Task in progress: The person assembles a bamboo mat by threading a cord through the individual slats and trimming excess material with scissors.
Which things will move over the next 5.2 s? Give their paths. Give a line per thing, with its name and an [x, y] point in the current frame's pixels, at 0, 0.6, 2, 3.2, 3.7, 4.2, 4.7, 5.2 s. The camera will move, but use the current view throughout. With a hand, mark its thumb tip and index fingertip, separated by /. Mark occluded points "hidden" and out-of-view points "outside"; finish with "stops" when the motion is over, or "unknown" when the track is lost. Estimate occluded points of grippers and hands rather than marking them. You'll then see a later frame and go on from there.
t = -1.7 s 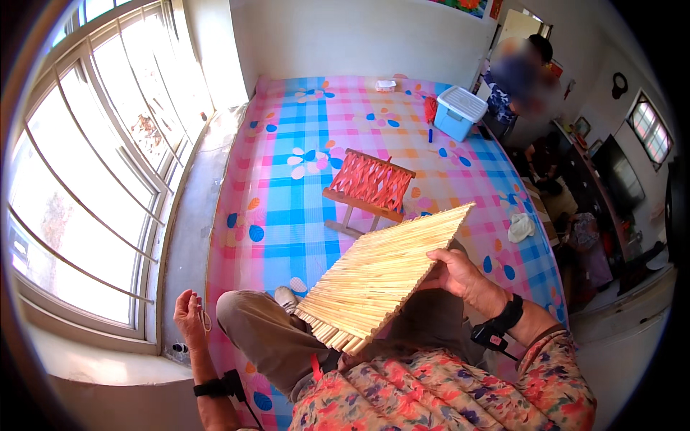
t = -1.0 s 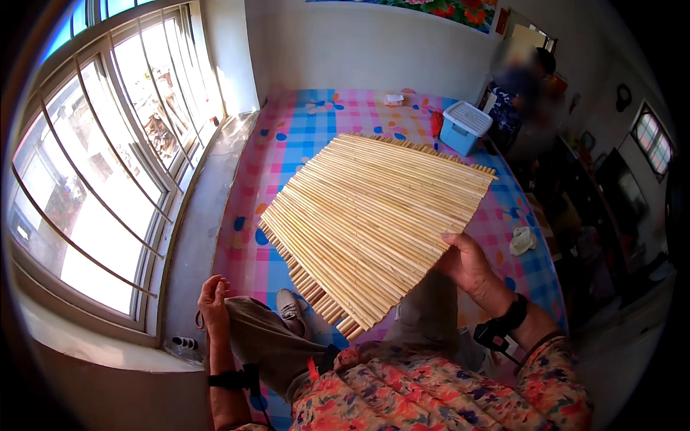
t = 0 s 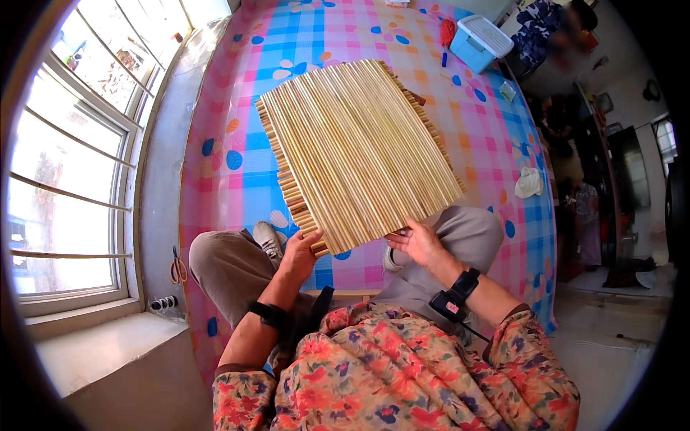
bamboo slat mat: [354, 154] [347, 156] [336, 154] stops
orange-handled scissors: [178, 267] [178, 267] [178, 267] [185, 267] [183, 272] [185, 266] [365, 260] [379, 251]
thin white cord: hidden hidden [377, 229] [387, 238] [379, 233] [379, 234] [354, 224] [365, 215]
left hand: [317, 229]/[323, 226] [312, 234]/[313, 225] [290, 242]/[293, 243] [188, 279]/[175, 277] [187, 271]/[177, 278] [195, 271]/[188, 262] [359, 279]/[360, 242] [370, 269]/[365, 233]
right hand: [405, 218]/[395, 222] [358, 231]/[365, 233] [380, 214]/[378, 213] [393, 217]/[390, 219] [386, 216]/[385, 217] [385, 216]/[383, 218] [364, 219]/[362, 218] [385, 221]/[376, 215]

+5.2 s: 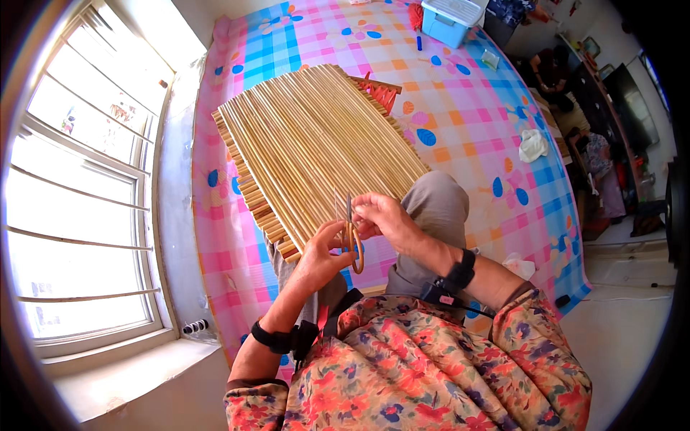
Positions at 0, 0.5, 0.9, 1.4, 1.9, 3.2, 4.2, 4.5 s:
bamboo slat mat: [315, 153] [315, 153] [316, 151] [319, 152] [319, 151] [322, 153] [325, 156] [334, 130]
orange-handled scissors: [353, 237] [363, 237] [388, 248] [382, 253] [373, 243] [367, 242] [397, 218] [406, 180]
thin white cord: [339, 207] [339, 203] [328, 231] hidden hidden hidden hidden hidden
left hand: [352, 256]/[345, 224] [358, 255]/[348, 222] [326, 234]/[325, 221] [325, 226]/[324, 221] [325, 234]/[325, 229] [321, 236]/[324, 231] [302, 255]/[308, 231] [301, 230]/[306, 208]
right hand: [357, 209]/[351, 205] [362, 238]/[354, 219] [377, 243]/[370, 246] [365, 248]/[357, 264] [350, 236]/[341, 253] [345, 236]/[342, 257] [386, 209]/[385, 204] [395, 171]/[395, 158]

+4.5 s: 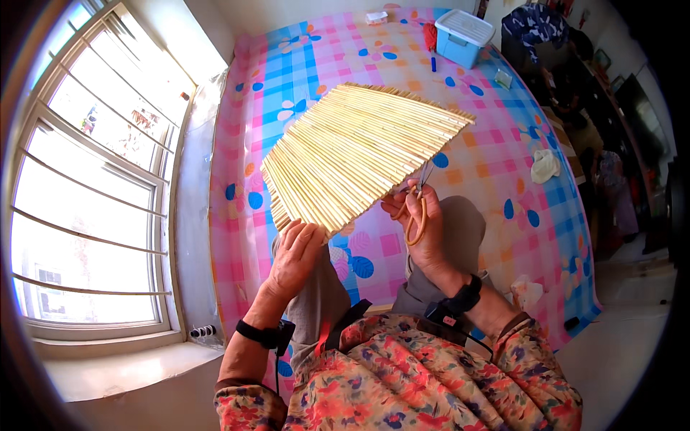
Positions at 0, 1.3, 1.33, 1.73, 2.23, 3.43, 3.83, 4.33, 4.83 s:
bamboo slat mat: [350, 151] [199, 251] [197, 259] [216, 266] [232, 264] [230, 259] [245, 241] [261, 238] [243, 243]
orange-handled scissors: [417, 205] [374, 145] [371, 147] [374, 152] hidden [364, 159] [364, 159] [374, 152] [380, 147]
left hand: [316, 247]/[322, 226] [191, 336]/[179, 325] [193, 341]/[181, 329] [221, 329]/[213, 322] [240, 323]/[230, 317] [279, 335]/[250, 317] [277, 324]/[242, 293] [263, 313]/[254, 292] [245, 331]/[240, 314]
right hand: [408, 194]/[408, 181] [384, 148]/[383, 137] [381, 149]/[380, 137] [383, 146]/[385, 142] [338, 156]/[338, 154] [236, 327]/[223, 317] [243, 316]/[225, 297] [349, 164]/[345, 149] [379, 148]/[377, 136]

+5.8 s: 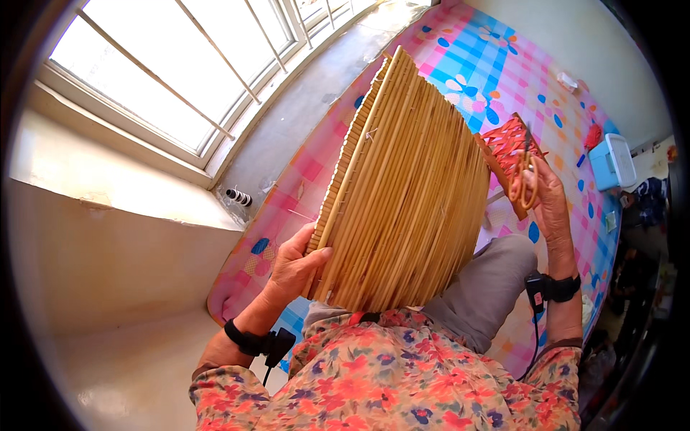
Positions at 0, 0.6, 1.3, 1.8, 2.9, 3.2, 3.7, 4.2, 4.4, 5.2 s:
bamboo slat mat: [401, 189] [403, 209] [410, 213] stops
orange-handled scissors: [526, 170] [375, 263] [369, 259] [369, 256] [367, 257] [366, 257] [368, 257] [365, 254] [364, 254] [373, 261]
left hand: [329, 250]/[332, 225] [334, 257]/[337, 234] [343, 256]/[347, 235] [345, 256]/[349, 235] stops
right hand: [529, 170]/[517, 154] [375, 279]/[378, 247] [372, 275]/[383, 244] [368, 271]/[380, 244] [367, 272]/[380, 245] [366, 272]/[378, 247] [367, 272]/[379, 247] [366, 268]/[376, 245] [362, 266]/[375, 244] [375, 273]/[386, 249]

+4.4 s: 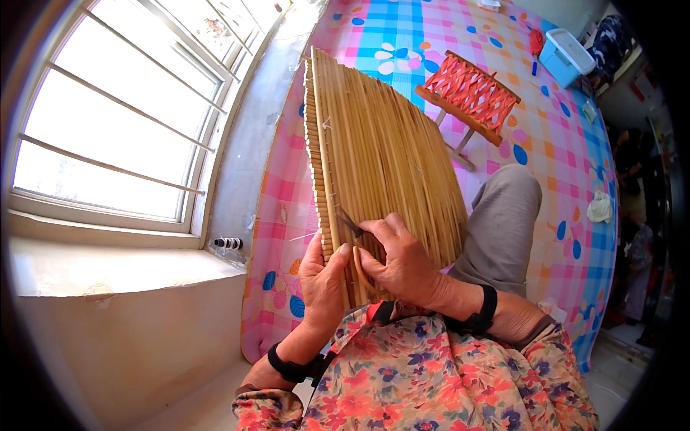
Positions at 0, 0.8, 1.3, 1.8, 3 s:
right hand: [362, 252]/[364, 225] [377, 252]/[377, 225] stops

